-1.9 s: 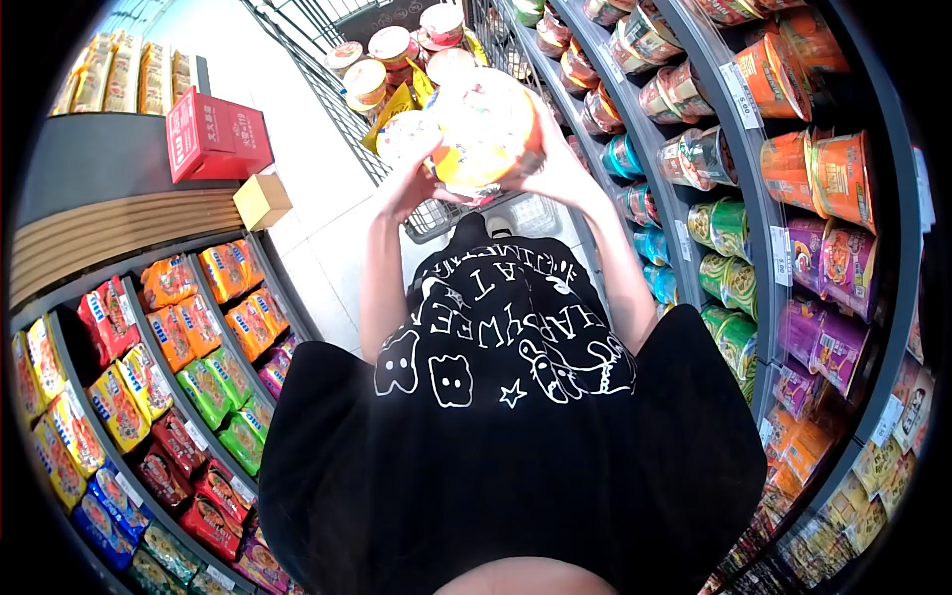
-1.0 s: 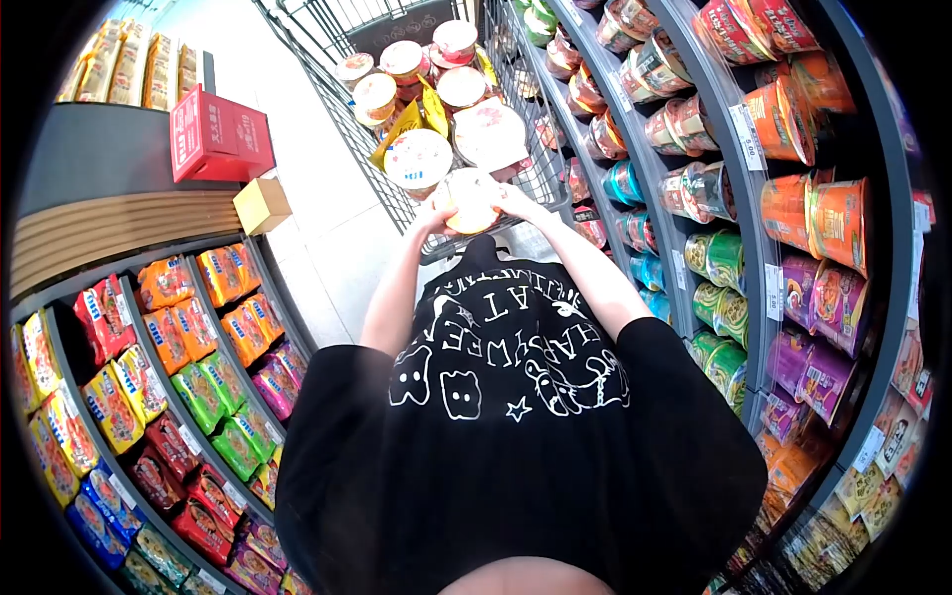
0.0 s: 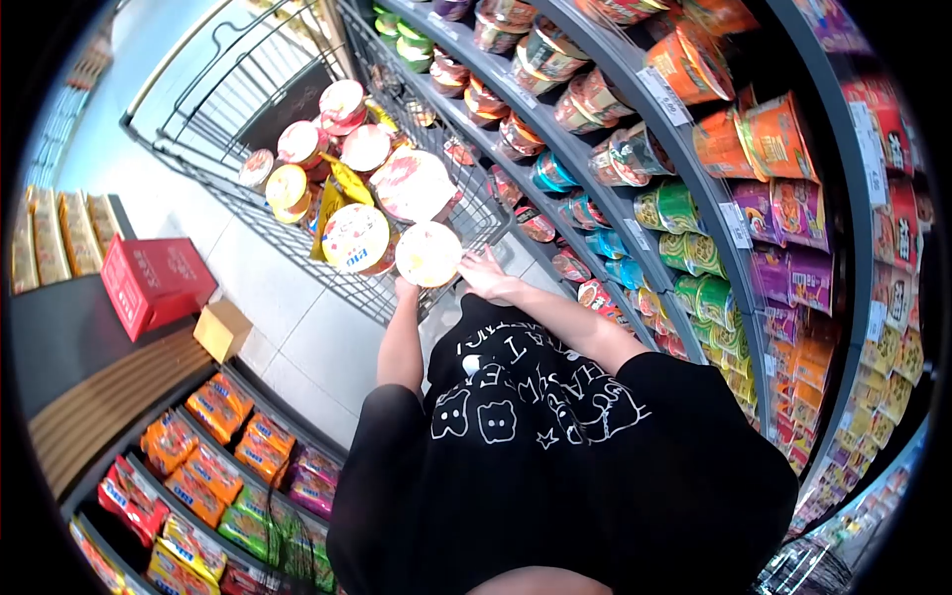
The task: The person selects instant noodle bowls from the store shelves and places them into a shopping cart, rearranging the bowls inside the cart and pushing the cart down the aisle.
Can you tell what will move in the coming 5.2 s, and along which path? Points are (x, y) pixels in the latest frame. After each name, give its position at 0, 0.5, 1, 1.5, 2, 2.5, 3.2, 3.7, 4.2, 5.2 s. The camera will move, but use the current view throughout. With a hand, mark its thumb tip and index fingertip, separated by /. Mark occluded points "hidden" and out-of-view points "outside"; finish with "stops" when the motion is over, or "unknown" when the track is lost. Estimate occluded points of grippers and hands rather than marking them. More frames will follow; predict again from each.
orange noodle bowl with yellow rim: (428, 254) (426, 254) (427, 253) (419, 252) (660, 111) (745, 56) (734, 54) stops
purple noodle bowl: (799, 213) (799, 213) (799, 213) (799, 213) (799, 213) (799, 213) (802, 215) (804, 232) (580, 239) (403, 361)
left hand: (424, 266)/(414, 264) (408, 258)/(406, 256) (416, 258)/(426, 259) (383, 262)/(392, 248) (542, 263)/(529, 204) (453, 276)/(455, 255) (477, 298)/(476, 273) (467, 300)/(460, 276) (484, 318)/(475, 264) (409, 387)/(396, 377)
right hand: (466, 294)/(449, 256) (469, 293)/(451, 263) (463, 291)/(455, 259) (474, 285)/(481, 230) (652, 172)/(734, 138) (731, 62)/(790, 100) (804, 226)/(824, 265) (797, 221)/(830, 280) (607, 305)/(600, 248) (435, 190)/(437, 186)

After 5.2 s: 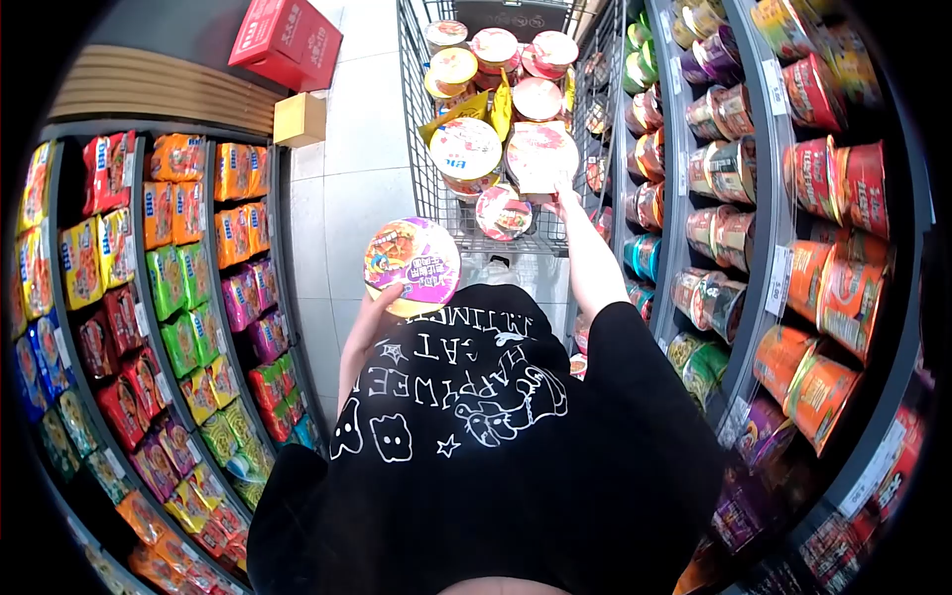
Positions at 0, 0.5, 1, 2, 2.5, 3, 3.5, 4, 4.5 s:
purple noodle bowl: (412, 265) (413, 261) (429, 256) (510, 213) stops
red square noodle tub: (541, 158) (543, 164) (542, 154) (553, 150) (539, 148) (522, 134) (533, 452) stops
left hand: (399, 286)/(395, 271) (400, 279)/(398, 264) (414, 272)/(407, 254) (481, 231)/(468, 218) (471, 241)/(463, 238) (469, 242)/(462, 241) (470, 242)/(464, 242) (472, 255)/(473, 246) (461, 266)/(470, 245)
right hand: (555, 178)/(559, 177) (564, 139)/(572, 141) (564, 143)/(577, 140) (557, 164)/(588, 143) (550, 161)/(583, 131) (546, 146)/(524, 108) (554, 165)/(561, 127) (527, 266)/(538, 246) (509, 277)/(524, 249)

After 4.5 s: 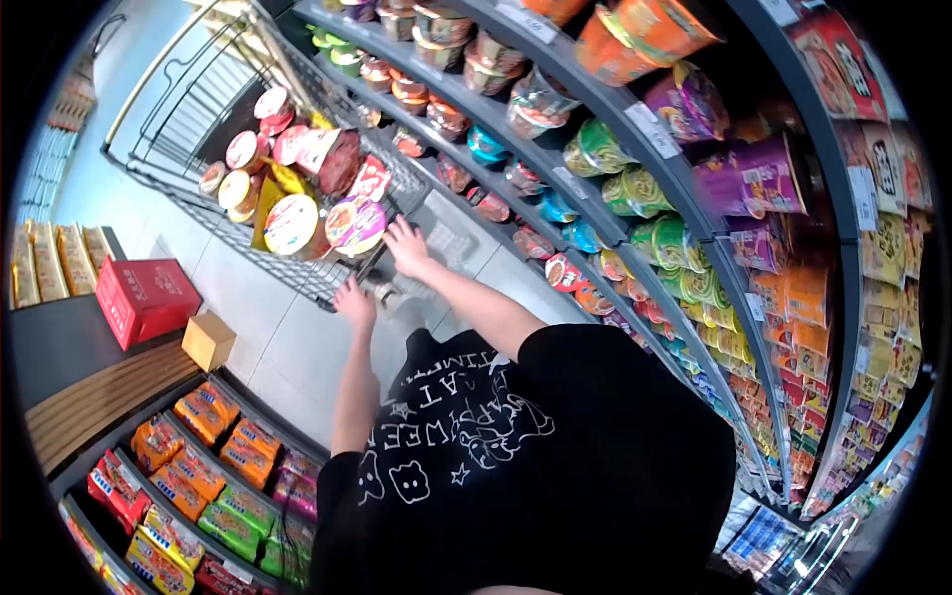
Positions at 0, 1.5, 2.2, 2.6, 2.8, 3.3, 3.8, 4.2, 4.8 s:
wire shopping cart: (275, 164) (392, 226) (447, 295) (450, 315) (456, 320) (458, 325) (455, 324) (457, 323) (459, 331)
orange noodle bowl: (805, 295) (805, 295) (805, 295) (805, 295) (805, 295) (808, 299) (812, 331) (671, 364) (545, 347)
left hand: (365, 293)/(353, 274) (475, 382)/(457, 361) (515, 406)/(499, 399) (515, 407)/(506, 401) (518, 409)/(512, 407) (515, 413)/(508, 412) (511, 416)/(505, 415) (511, 416)/(504, 416) (504, 431)/(502, 432)
right hand: (399, 261)/(385, 233) (504, 356)/(492, 319) (554, 390)/(536, 361) (607, 371)/(605, 348) (742, 343)/(767, 338) (801, 289)/(824, 327) (806, 326)/(833, 348) (661, 382)/(697, 341) (548, 361)/(565, 328)

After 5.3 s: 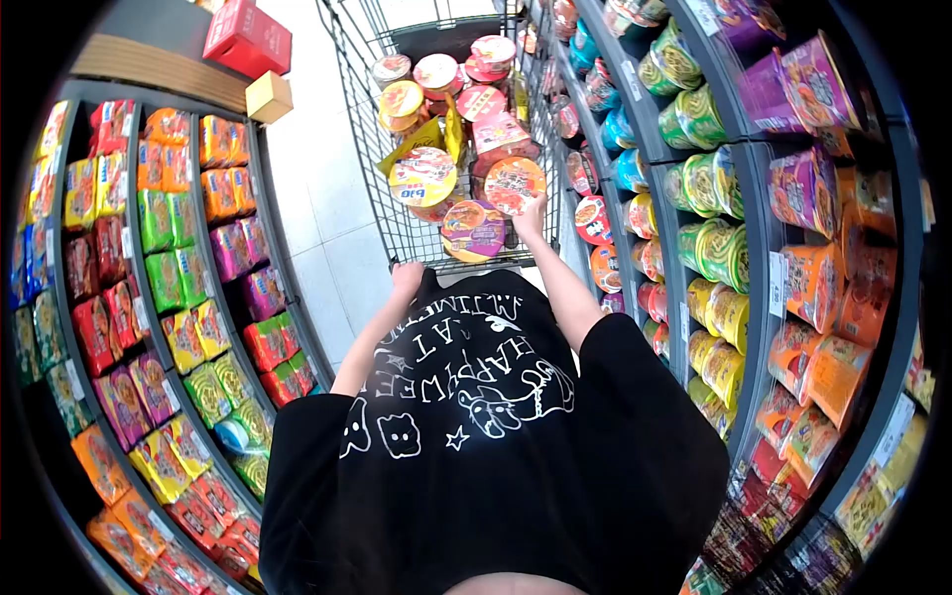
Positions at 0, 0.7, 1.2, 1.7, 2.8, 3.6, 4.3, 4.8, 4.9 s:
purple noodle bowl: (473, 231) (473, 231) (473, 231) hidden (477, 223) (494, 229) stops
green noodle bowl: (714, 181) (711, 182) (707, 184) (485, 211) (406, 221) (423, 236) stops
left hand: (420, 270)/(418, 276) (436, 275)/(423, 264) (438, 281)/(424, 265) (444, 213)/(457, 219) (382, 239)/(376, 245) (396, 248)/(391, 254) (411, 255)/(407, 260) stops
right hand: (515, 209)/(535, 193) (726, 199)/(704, 201) (720, 200)/(709, 208) (520, 220)/(521, 240) (496, 236)/(501, 239) (519, 234)/(522, 235) stops

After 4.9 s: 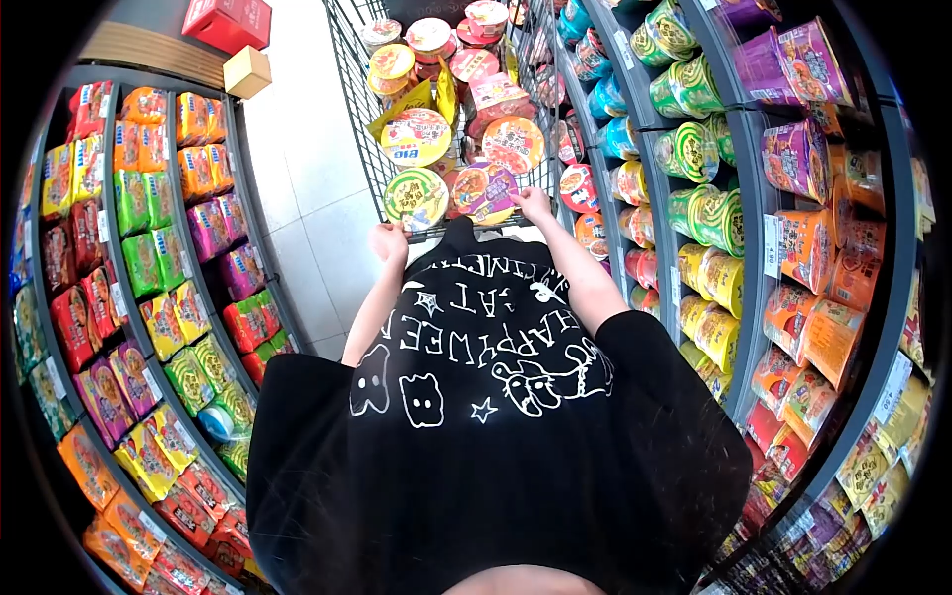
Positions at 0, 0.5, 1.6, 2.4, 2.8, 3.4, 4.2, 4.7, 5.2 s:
purple noodle bowl: (483, 193) (490, 192) (490, 192) (484, 192) (486, 189) (414, 106) stops
yellow noodle bowl: (720, 277) (720, 277) (681, 275) (400, 189) (354, 212) (359, 219) (497, 191) (479, 190) (483, 192)
left hand: (399, 223)/(399, 230) (413, 230)/(405, 238) (457, 204)/(456, 207) (383, 200)/(398, 193) (343, 227)/(356, 215) (346, 235)/(356, 224) (487, 186)/(480, 168) (463, 178)/(456, 172) (472, 192)/(458, 160)
right hand: (509, 196)/(519, 201) (562, 209)/(561, 200) (686, 298)/(662, 301) (507, 199)/(523, 194) (509, 189)/(514, 189) (436, 108)/(440, 106) (539, 207)/(534, 200) (488, 208)/(490, 199) (493, 210)/(499, 206)

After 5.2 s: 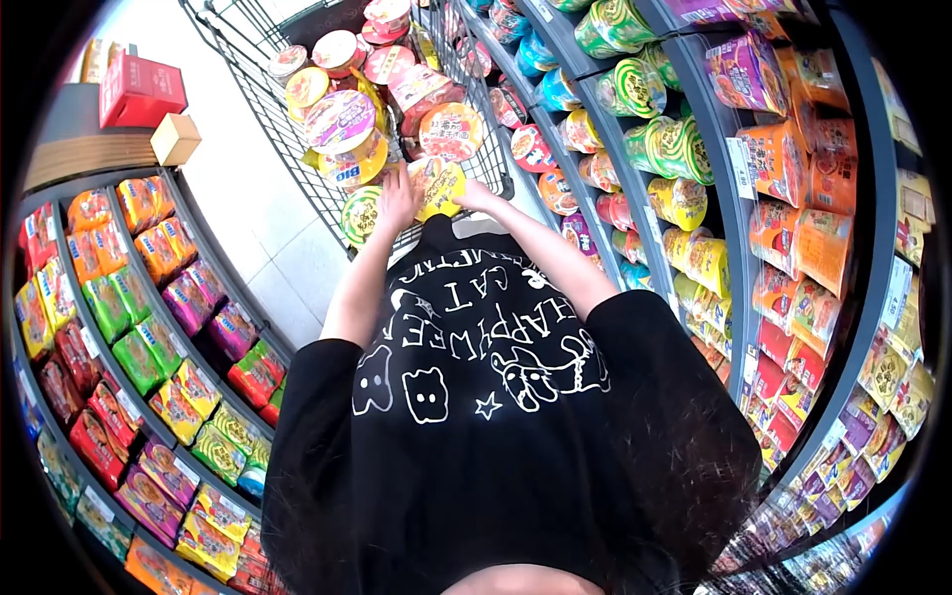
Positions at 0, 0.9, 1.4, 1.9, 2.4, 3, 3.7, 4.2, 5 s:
yellow and lime-green noodle bowl: hidden (708, 309) (705, 307) (659, 310) (443, 171) (354, 219) (358, 221) (365, 224) (457, 110)
left hand: (423, 192)/(401, 164) (411, 223)/(413, 196) (411, 223)/(414, 196) (412, 219)/(409, 196) (383, 185)/(397, 183) (333, 207)/(309, 194) (346, 183)/(322, 174) (346, 207)/(341, 220) (440, 112)/(419, 97)
right hand: (451, 202)/(455, 195) (720, 320)/(704, 317) (717, 322)/(709, 320) (655, 326)/(642, 328) (481, 184)/(482, 205) (392, 217)/(400, 224) (462, 192)/(459, 194) (459, 188)/(457, 190) (475, 110)/(484, 94)

